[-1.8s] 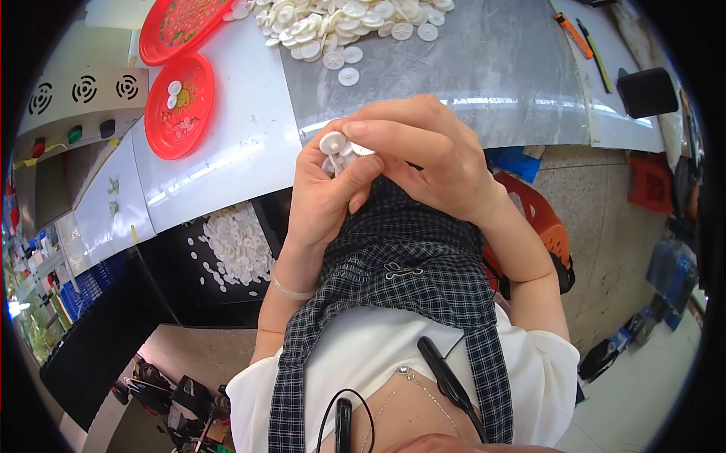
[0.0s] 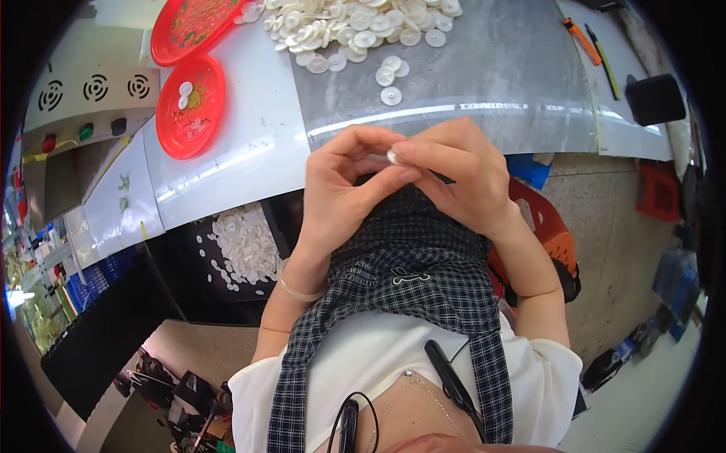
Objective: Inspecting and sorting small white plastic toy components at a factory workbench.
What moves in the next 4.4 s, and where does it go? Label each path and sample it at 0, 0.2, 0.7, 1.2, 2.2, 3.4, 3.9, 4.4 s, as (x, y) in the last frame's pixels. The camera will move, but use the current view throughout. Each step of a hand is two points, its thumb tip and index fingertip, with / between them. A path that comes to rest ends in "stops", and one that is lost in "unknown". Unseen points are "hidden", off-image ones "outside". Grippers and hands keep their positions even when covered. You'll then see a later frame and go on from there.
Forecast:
handful of white plastic discs: (392, 156) (369, 148) (347, 151) (364, 160) (373, 162) (377, 175) (399, 167) (363, 108)
left hand: (411, 172)/(401, 140) (385, 164)/(368, 131) (373, 170)/(354, 131) (388, 175)/(375, 143) (351, 149)/(398, 148) (359, 143)/(399, 144) (379, 131)/(429, 160) (358, 86)/(386, 89)
right hand: (405, 163)/(401, 146) (413, 128)/(405, 102) (407, 172)/(409, 152) (401, 98)/(386, 79) (416, 114)/(416, 86) (427, 166)/(426, 156) (458, 93)/(451, 71) (476, 91)/(453, 76)

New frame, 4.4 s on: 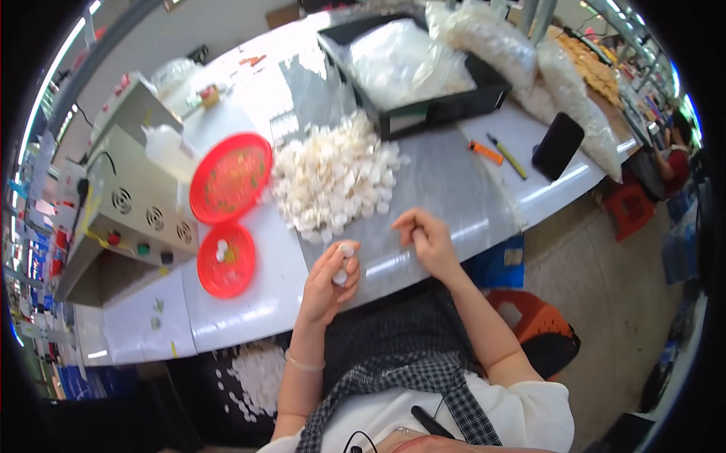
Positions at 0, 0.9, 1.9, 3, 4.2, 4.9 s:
left hand: (339, 249)/(356, 248) (347, 267)/(355, 267) (349, 259)/(353, 264) (354, 259)/(361, 263) stops
right hand: (416, 232)/(397, 228) (415, 224)/(396, 222) (416, 224)/(398, 222) (379, 179)/(383, 155) (327, 146)/(344, 146) (393, 143)/(390, 135)

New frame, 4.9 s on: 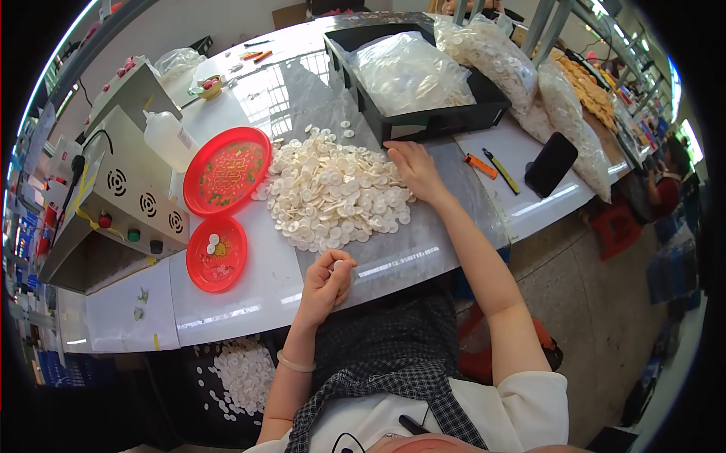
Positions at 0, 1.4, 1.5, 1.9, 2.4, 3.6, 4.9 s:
handful of white plastic discs: (337, 266) (338, 265) (332, 268) (306, 276) (276, 286) (264, 286) (265, 283)
left hand: (346, 262)/(352, 267) (350, 263)/(355, 263) (337, 263)/(345, 265) (280, 270)/(287, 270) (286, 276)/(293, 273) (272, 274)/(275, 271) (274, 275)/(278, 269)
right hand: (391, 153)/(388, 146) (432, 146)/(424, 153) (439, 156)/(429, 157) (451, 132)/(446, 134) (433, 163)/(425, 161) (423, 166)/(412, 166) (422, 167)/(411, 166)

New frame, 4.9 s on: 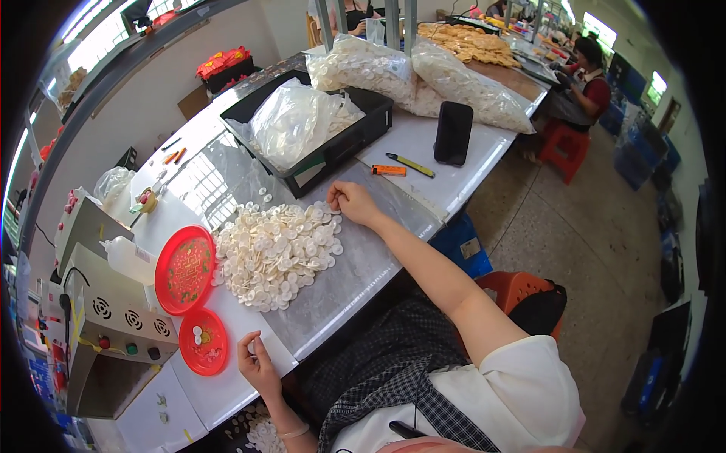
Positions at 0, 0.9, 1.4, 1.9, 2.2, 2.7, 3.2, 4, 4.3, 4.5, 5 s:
pile of white plastic discs: (276, 253) (276, 253) (276, 253) (276, 253) (276, 253) (276, 253) (276, 253) (276, 253) (276, 253) (276, 253) (289, 239)
right hand: (341, 197)/(332, 201) (340, 197)/(331, 202) (338, 199)/(330, 203) (340, 197)/(331, 202) (354, 181)/(346, 183) (355, 181)/(347, 184) (346, 188)/(340, 194) (352, 191)/(342, 193) (361, 180)/(352, 178) (268, 249)/(259, 248) (237, 306)/(228, 300)

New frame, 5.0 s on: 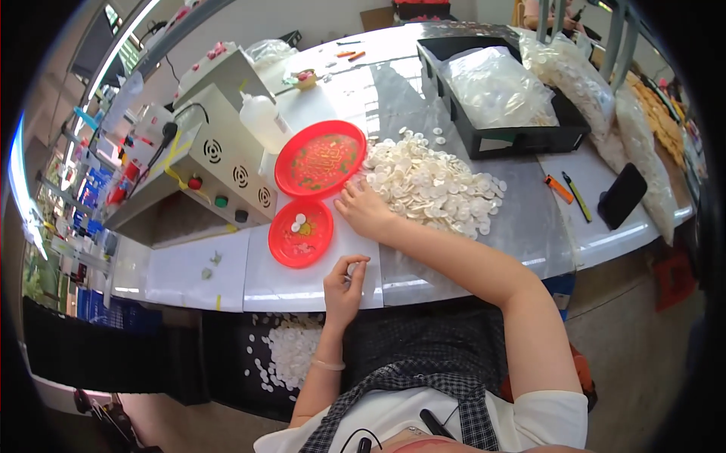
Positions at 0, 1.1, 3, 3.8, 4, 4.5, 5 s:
pile of white plastic discs: (429, 187) (425, 193) (405, 197) (417, 195) (417, 193) (416, 199) (428, 198)
right hand: (347, 216)/(341, 205) (383, 187)/(382, 178) (371, 138)/(366, 123) (410, 141)/(421, 137) (388, 136)/(389, 128) (376, 132)/(382, 120) (427, 151)/(430, 148)

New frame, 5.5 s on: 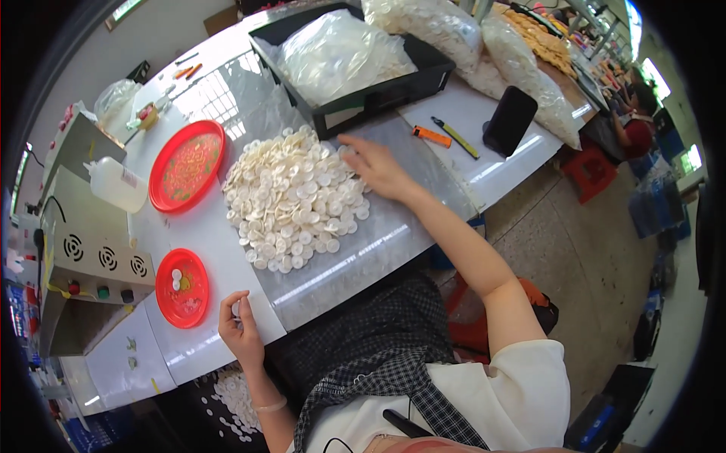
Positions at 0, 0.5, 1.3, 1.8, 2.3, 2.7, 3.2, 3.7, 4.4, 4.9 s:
right hand: (345, 160)/(344, 141) (350, 150)/(352, 144) (363, 149)/(366, 146) (361, 156)/(362, 155) (361, 156)/(363, 154) (361, 158)/(363, 155) (363, 153)/(364, 152) (418, 100)/(420, 91) (372, 126)/(373, 125) (369, 133)/(371, 132)

